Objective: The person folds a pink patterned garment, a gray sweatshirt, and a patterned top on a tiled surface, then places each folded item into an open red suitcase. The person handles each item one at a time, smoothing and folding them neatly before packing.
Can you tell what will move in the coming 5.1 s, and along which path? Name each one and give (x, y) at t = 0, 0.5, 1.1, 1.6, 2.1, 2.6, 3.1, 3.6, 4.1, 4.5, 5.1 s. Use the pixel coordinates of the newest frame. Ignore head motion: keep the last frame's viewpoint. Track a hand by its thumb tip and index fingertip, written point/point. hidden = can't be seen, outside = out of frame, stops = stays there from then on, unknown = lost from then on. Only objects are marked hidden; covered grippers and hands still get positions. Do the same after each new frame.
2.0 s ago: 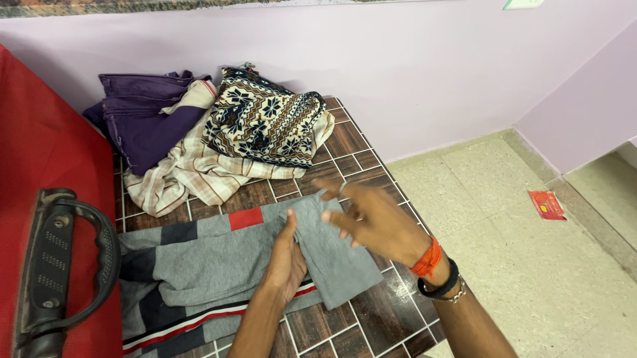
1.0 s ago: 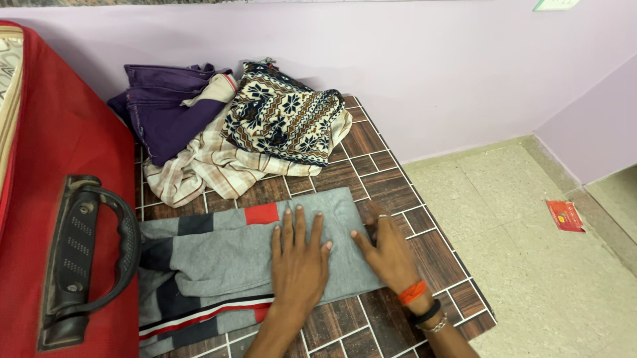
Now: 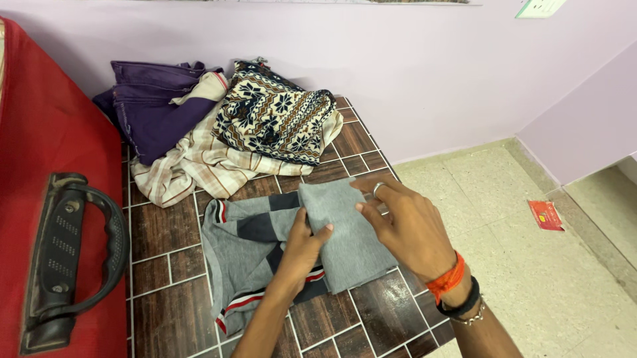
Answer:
gray sweatshirt with navy and red patches: (304, 249) (292, 250) (284, 255) (279, 256) (307, 248) (308, 250) (314, 246) (289, 268) stops
left hand: (333, 220)/(309, 204) (323, 221)/(299, 192) (227, 266)/(180, 246) (211, 237)/(195, 214) (266, 202)/(262, 184) (295, 214)/(302, 194) (312, 219)/(298, 191) (264, 254)/(242, 238) (289, 231)/(285, 217) (285, 232)/(282, 216) (230, 217)/(236, 199)
right hand: (360, 207)/(361, 197) (342, 227)/(346, 204) (294, 267)/(294, 223) (278, 272)/(282, 226) (342, 222)/(337, 194) (329, 267)/(331, 226) (359, 257)/(359, 256) (324, 230)/(314, 211) (329, 216)/(325, 200) (329, 226)/(330, 225) (339, 211)/(338, 209)

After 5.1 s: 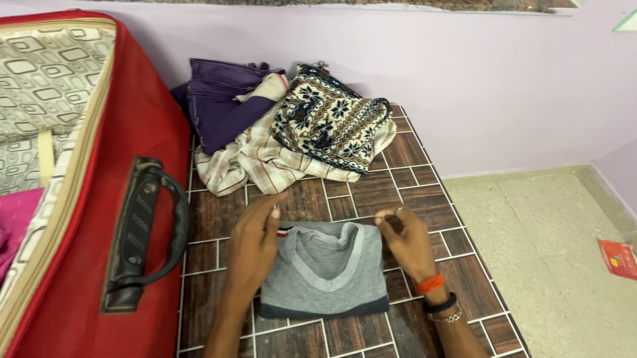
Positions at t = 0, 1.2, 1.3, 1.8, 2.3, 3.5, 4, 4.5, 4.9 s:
gray sweatshirt with navy and red patches: (323, 271) (309, 244) (301, 236) (58, 140) outside outside outside stops
navy, cream and brown snowflake-patterned garment: (328, 121) (328, 121) (328, 121) (328, 121) (328, 121) (328, 121) (314, 119) (342, 148) (359, 217)
left hand: (279, 214)/(285, 198) (295, 200)/(276, 181) (292, 170)/(274, 155) (91, 32)/outside outside outside (220, 108)/(225, 98) (371, 190)/(362, 170) (343, 202)/(320, 210)
right hand: (379, 221)/(379, 219) (333, 217)/(326, 194) (321, 201)/(315, 182) (151, 82)/(146, 69) outside outside (306, 142)/(316, 108) (384, 177)/(384, 158) (394, 208)/(409, 159)

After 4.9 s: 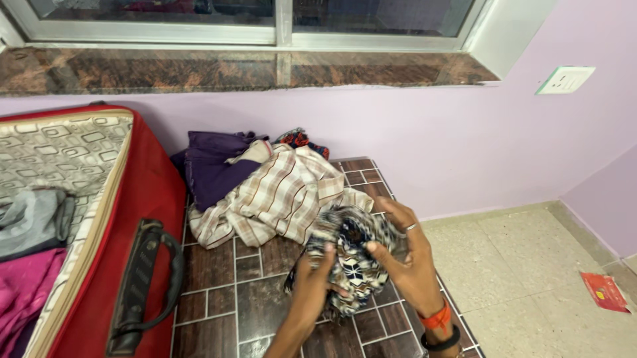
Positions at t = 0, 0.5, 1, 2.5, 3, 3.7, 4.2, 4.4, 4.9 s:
navy, cream and brown snowflake-patterned garment: (346, 257) (318, 269) (317, 241) (443, 204) (418, 234) (301, 275) (365, 239) (337, 271) (298, 321)
left hand: (329, 243)/(312, 251) (289, 277)/(269, 260) (291, 281)/(287, 258) (319, 247)/(308, 216) (389, 317)/(398, 300) (220, 273)/(216, 263) (267, 285)/(271, 267) (242, 282)/(244, 263) (196, 277)/(206, 263)
right hand: (367, 246)/(378, 205) (324, 293)/(340, 258) (338, 252)/(334, 221) (559, 84)/(555, 60) (560, 45)/(520, 35) (345, 268)/(373, 219) (409, 201)/(409, 197) (332, 312)/(326, 302) (326, 269)/(320, 241)

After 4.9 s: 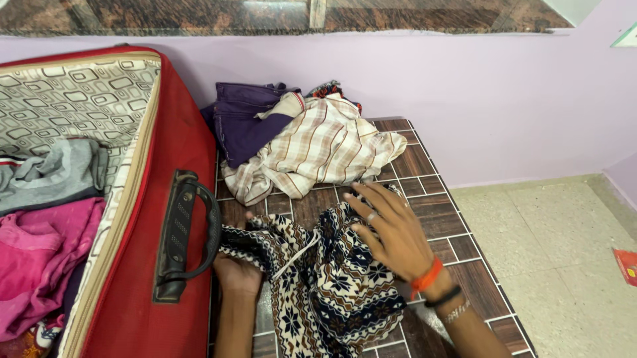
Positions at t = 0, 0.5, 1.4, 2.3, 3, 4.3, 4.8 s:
navy, cream and brown snowflake-patterned garment: (320, 278) (340, 270) (370, 278) (346, 218) (357, 221) (366, 215) (342, 220)
left hand: (221, 230)/(230, 218) (229, 235)/(237, 218) (292, 233)/(280, 206) (273, 222)/(259, 231) (295, 262)/(307, 229) (281, 231)/(257, 218) (342, 303)/(344, 293)
right hand: (358, 229)/(353, 200) (442, 211)/(456, 214) (435, 239)/(436, 228) (407, 211)/(406, 172) (432, 226)/(411, 202) (497, 119)/(495, 82) (433, 231)/(431, 210)

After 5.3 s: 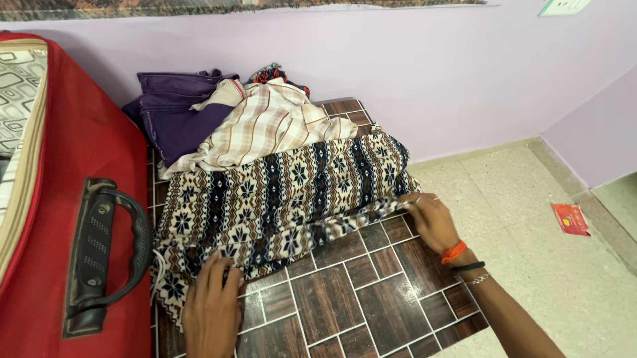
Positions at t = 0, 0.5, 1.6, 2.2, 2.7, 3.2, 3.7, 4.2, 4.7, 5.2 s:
navy, cream and brown snowflake-patterned garment: (284, 207) (309, 208) (374, 235) (300, 202) (312, 230) (304, 230) (323, 213) (303, 230) (409, 138) (318, 212)
left hand: (224, 294)/(234, 273) (233, 288)/(222, 276) (261, 314)/(274, 272) (172, 210)/(178, 179) (226, 307)/(233, 287) (231, 309)/(242, 274) (227, 268)/(232, 240) (206, 240)/(210, 220) (258, 214)/(265, 188) (227, 211)/(227, 183)
right hand: (406, 208)/(400, 203) (407, 152)/(406, 142) (577, 115)/(565, 116) (427, 85)/(426, 80) (448, 193)/(444, 186) (420, 207)/(410, 195) (325, 267)/(325, 234) (367, 215)/(360, 200) (513, 81)/(524, 60) (389, 220)/(383, 194)

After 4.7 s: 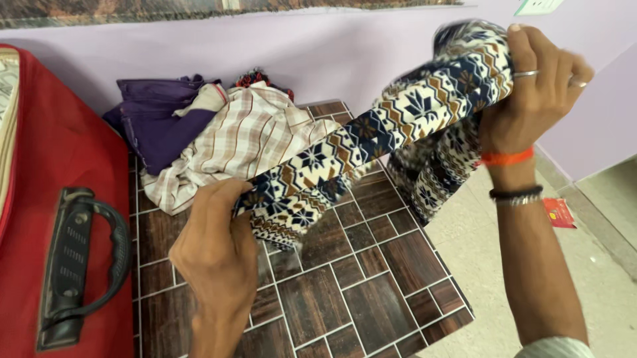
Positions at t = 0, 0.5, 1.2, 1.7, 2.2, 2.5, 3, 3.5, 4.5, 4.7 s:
navy, cream and brown snowflake-patterned garment: (383, 134) (297, 210) (284, 212) (289, 213) (274, 209) (281, 208) (327, 126) (349, 157) (389, 75) (423, 82)
left hand: (233, 213)/(239, 186) (200, 210)/(198, 181) (159, 223)/(158, 198) (151, 231)/(147, 203) (145, 221)/(141, 192) (143, 181)/(145, 155) (195, 141)/(207, 113) (235, 124)/(252, 102) outside outside
right hand: (485, 77)/(494, 57) (371, 217)/(364, 192) (352, 224)/(366, 220) (337, 252)/(346, 242) (366, 196)/(371, 194) (399, 214)/(398, 216) (447, 133)/(435, 120) (471, 136)/(455, 121) (389, 188)/(402, 186) (373, 212)/(377, 205)

